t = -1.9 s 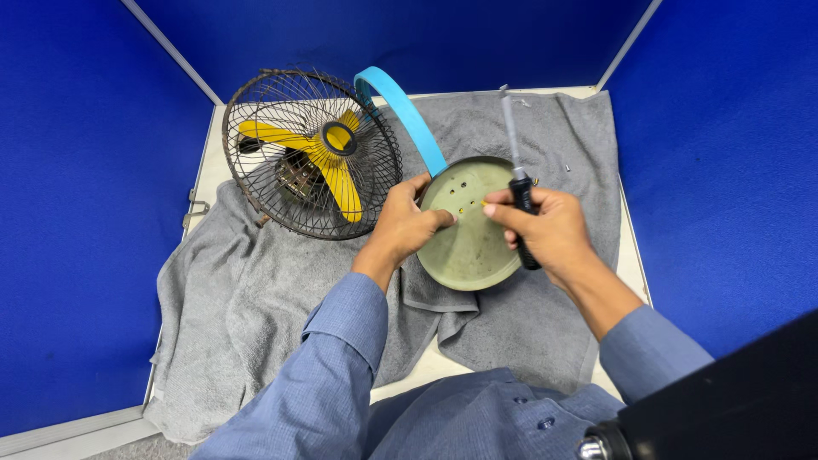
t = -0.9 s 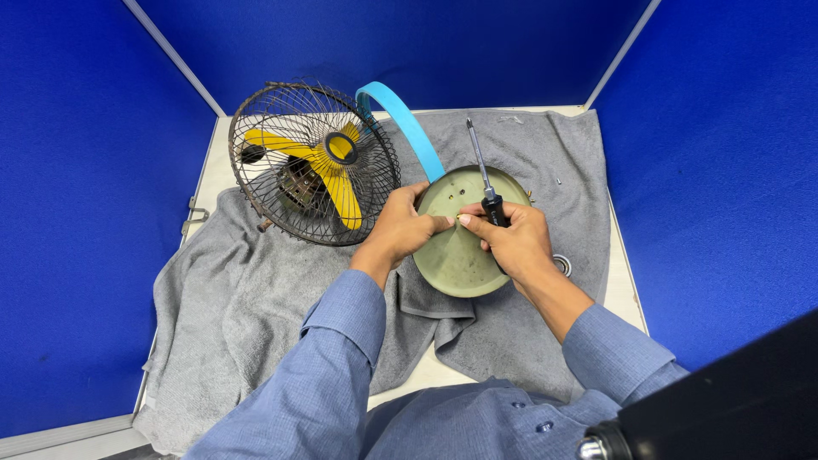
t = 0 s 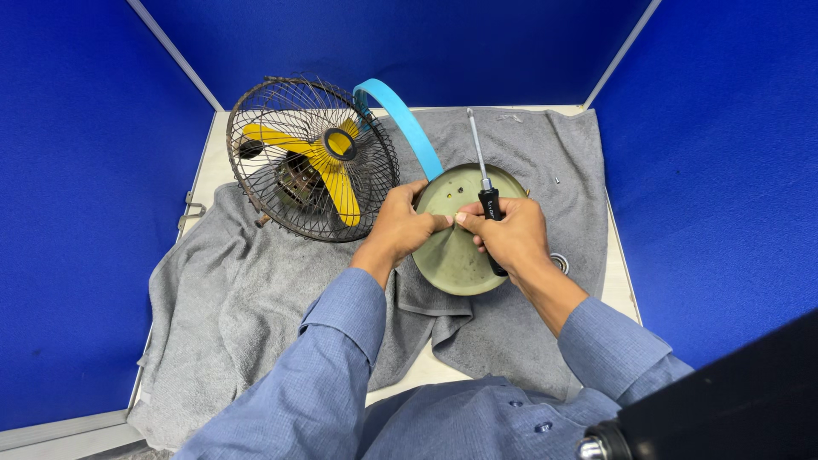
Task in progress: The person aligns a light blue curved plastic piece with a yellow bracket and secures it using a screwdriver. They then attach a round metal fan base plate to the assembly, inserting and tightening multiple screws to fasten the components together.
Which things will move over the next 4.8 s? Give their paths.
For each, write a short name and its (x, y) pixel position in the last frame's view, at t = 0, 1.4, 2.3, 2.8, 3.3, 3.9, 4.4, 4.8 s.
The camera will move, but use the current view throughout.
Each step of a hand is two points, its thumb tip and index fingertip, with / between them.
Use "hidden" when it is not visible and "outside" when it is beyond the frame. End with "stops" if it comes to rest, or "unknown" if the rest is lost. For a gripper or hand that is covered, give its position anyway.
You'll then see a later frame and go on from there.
black-handled screwdriver: (488, 194) (494, 195) (534, 185) (536, 181) (575, 147) (480, 200) (477, 195) (476, 194)
left hand: (450, 221)/(442, 189) (454, 207)/(439, 187) (456, 210)/(441, 188) (455, 212)/(440, 192) (454, 207)/(441, 186) (449, 201)/(444, 193) stops
right hand: (460, 218)/(463, 216) (467, 214)/(467, 214) (521, 192)/(533, 184) (529, 189)/(538, 184) (547, 153)/(549, 156) (457, 219)/(462, 216) stops

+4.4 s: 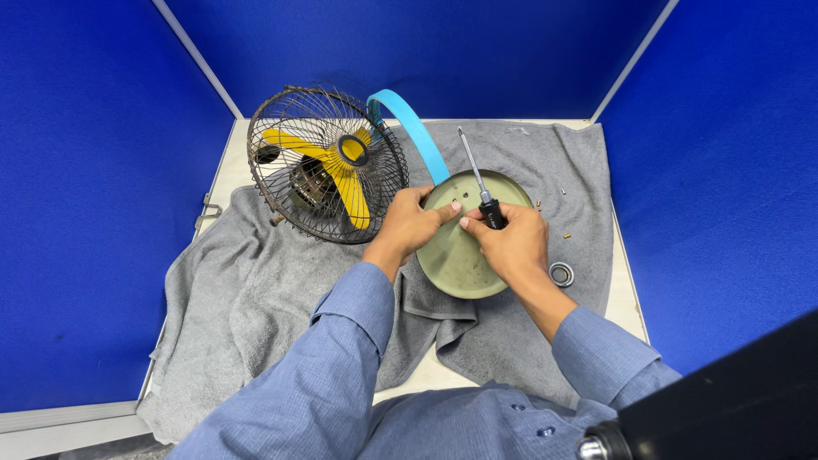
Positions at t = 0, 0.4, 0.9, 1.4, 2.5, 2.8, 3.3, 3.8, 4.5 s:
black-handled screwdriver: (487, 202) (486, 200) (516, 220) (531, 256) (529, 247) (532, 238) (526, 240) (532, 236) (529, 234)
round pale green metal base plate: (474, 235) (474, 234) (472, 231) (477, 230) (477, 229) (482, 216) (473, 222) (473, 218) (470, 212)
light blue curved plastic arm: (412, 123) (411, 121) (410, 121) (417, 121) (415, 120) (410, 102) (411, 87) (405, 89) (393, 104)
small silver screw: (461, 220) (460, 218) (458, 216) (465, 216) (463, 215) (467, 201) (464, 211) (463, 205) (457, 200)
left hand: (459, 207)/(454, 198) (459, 207)/(453, 199) (456, 203)/(452, 196) (460, 203)/(448, 194) (461, 204)/(450, 193) (460, 192)/(443, 178) (460, 200)/(444, 177) (459, 196)/(442, 178) (453, 189)/(430, 177)
right hand: (463, 222)/(472, 220) (464, 221)/(473, 219) (505, 243)/(504, 231) (540, 283)/(550, 259) (540, 272)/(546, 242) (558, 275)/(567, 228) (548, 251)/(553, 250) (551, 267)/(569, 245) (557, 264)/(577, 254)

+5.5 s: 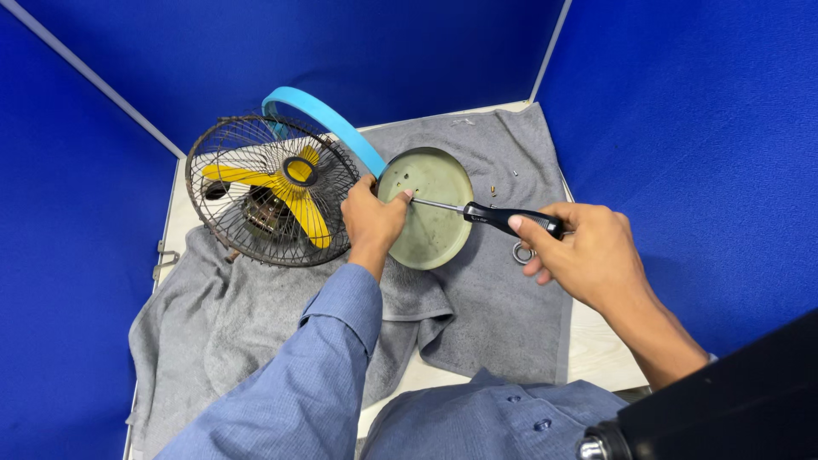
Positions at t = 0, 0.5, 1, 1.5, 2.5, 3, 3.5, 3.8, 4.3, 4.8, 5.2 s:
right hand: (518, 222)/(530, 234) (503, 216)/(525, 192) (524, 190)/(541, 237) (523, 210)/(535, 234) (539, 198)/(543, 246) (516, 238)/(541, 207) (517, 211)/(540, 243) (521, 241)/(533, 207) (522, 191)/(536, 238) (510, 223)/(529, 229) (509, 215)/(531, 231)

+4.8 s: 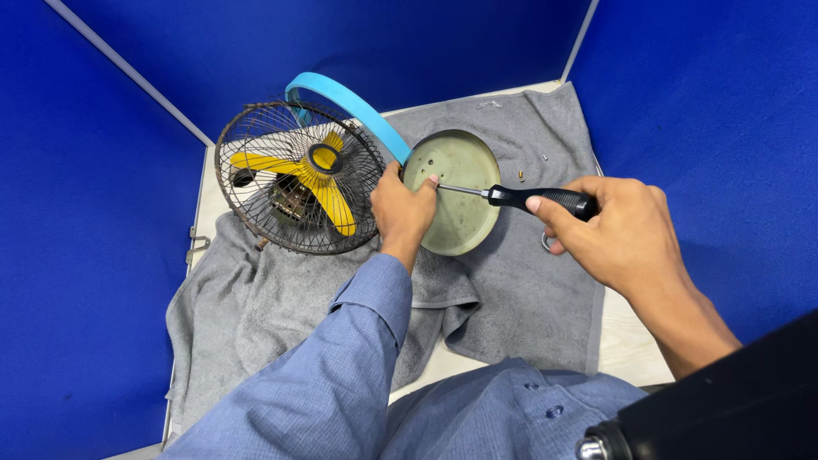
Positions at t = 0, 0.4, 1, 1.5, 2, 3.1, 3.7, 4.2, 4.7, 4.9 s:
black-handled screwdriver: (507, 197) (504, 196) (498, 191) (499, 190) (502, 195) (492, 188) (498, 190) (498, 197) (495, 192) (503, 186)
right hand: (535, 205)/(555, 213) (534, 197)/(557, 214) (527, 175)/(551, 212) (533, 195)/(556, 199) (527, 218)/(554, 182) (522, 186)/(547, 209) (529, 211)/(549, 190) (522, 192)/(546, 210) (530, 178)/(547, 219) (555, 149)/(561, 209)

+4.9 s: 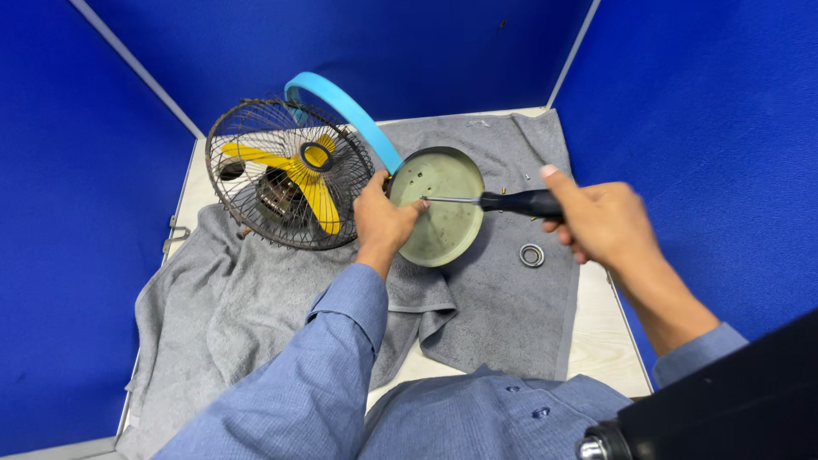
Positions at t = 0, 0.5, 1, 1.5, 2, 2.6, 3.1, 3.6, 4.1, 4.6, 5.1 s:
black-handled screwdriver: (496, 202) (590, 179) (558, 171) (522, 198) (492, 210) (487, 206) (487, 196) (492, 208) (491, 219) (498, 206) (501, 213)
round pale green metal base plate: (436, 207) (433, 201) (432, 199) (431, 196) (428, 191) (431, 199) (436, 203) (437, 204) (440, 207) stops
light blue curved plastic arm: (350, 110) (347, 109) (345, 110) (354, 104) (348, 108) (353, 105) (358, 102) (358, 101) (362, 94) (358, 97) (368, 96)
left hand: (427, 203)/(392, 177) (419, 193)/(391, 173) (418, 191)/(387, 170) (406, 186)/(395, 162) (414, 187)/(387, 161) (414, 194)/(382, 164) (421, 199)/(394, 168) (422, 198)/(389, 168) (425, 201)/(394, 168) (427, 199)/(397, 169) (431, 202)/(401, 170)
right hand: (547, 170)/(550, 228) (595, 191)/(575, 210) (550, 220)/(542, 209) (522, 242)/(512, 223) (516, 236)/(510, 203) (507, 231)/(497, 197) (507, 213)/(506, 184) (513, 232)/(533, 199) (528, 207)/(524, 254) (531, 207)/(544, 230) (523, 240)/(544, 216)

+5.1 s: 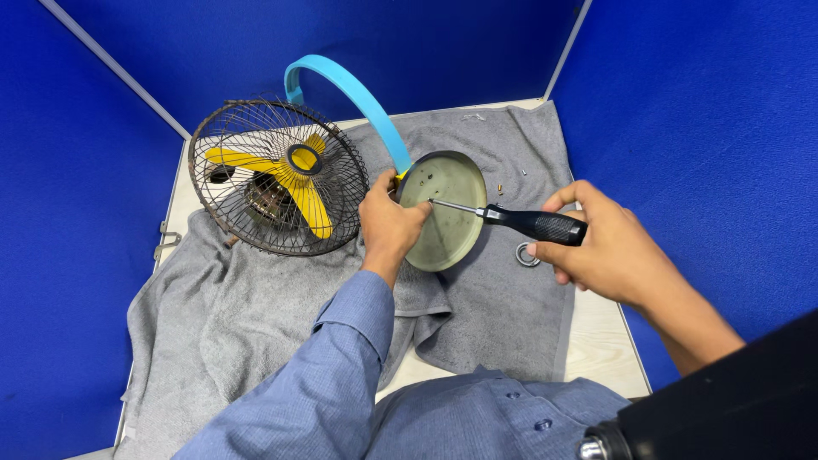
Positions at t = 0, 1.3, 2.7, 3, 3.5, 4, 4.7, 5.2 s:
black-handled screwdriver: (501, 216) (496, 214) (493, 218) (493, 208) (484, 232) (490, 208) stops
light blue curved plastic arm: (362, 96) (353, 95) (344, 106) (343, 100) (344, 107) stops
right hand: (524, 244)/(545, 218) (529, 211)/(543, 251) (524, 250)/(537, 219) (521, 216)/(536, 215) (508, 244)/(507, 264) (515, 225)/(532, 213) (525, 248)/(542, 210) (526, 201)/(546, 242)

